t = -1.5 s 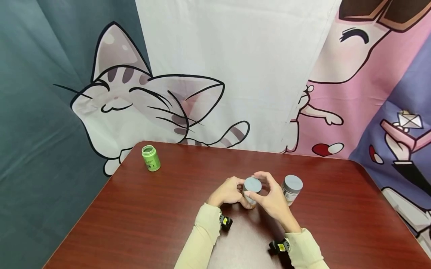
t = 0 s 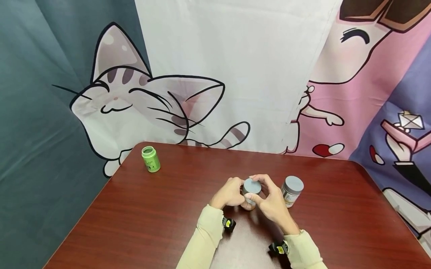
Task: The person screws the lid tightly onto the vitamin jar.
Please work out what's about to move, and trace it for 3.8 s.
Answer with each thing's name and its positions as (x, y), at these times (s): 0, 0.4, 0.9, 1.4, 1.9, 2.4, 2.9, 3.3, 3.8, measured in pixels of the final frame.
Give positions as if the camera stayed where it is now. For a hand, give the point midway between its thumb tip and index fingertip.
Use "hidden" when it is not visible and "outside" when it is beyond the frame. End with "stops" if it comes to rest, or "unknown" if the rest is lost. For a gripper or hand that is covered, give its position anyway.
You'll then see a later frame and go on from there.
left hand: (252, 201) (253, 201) (252, 202) (253, 201) (239, 190) (214, 177) (183, 173) (147, 162) (143, 150)
right hand: (250, 189) (251, 190) (251, 191) (252, 191) (249, 185) (249, 184) (222, 211) (215, 225) (213, 221)

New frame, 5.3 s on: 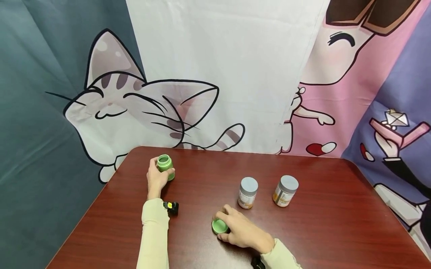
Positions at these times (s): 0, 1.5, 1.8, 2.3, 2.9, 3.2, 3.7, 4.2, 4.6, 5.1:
green bottle: (166, 168) (211, 187) (212, 189) (213, 190) stops
green bottle cap: (220, 226) (225, 208) (228, 202) (229, 196) (227, 173) (225, 176) (217, 182) (214, 183) stops
left hand: (165, 164) (214, 189) (216, 190) stops
right hand: (215, 232) (223, 204) (227, 199) (230, 195) (228, 167) (225, 165) (214, 178) (210, 182) stops

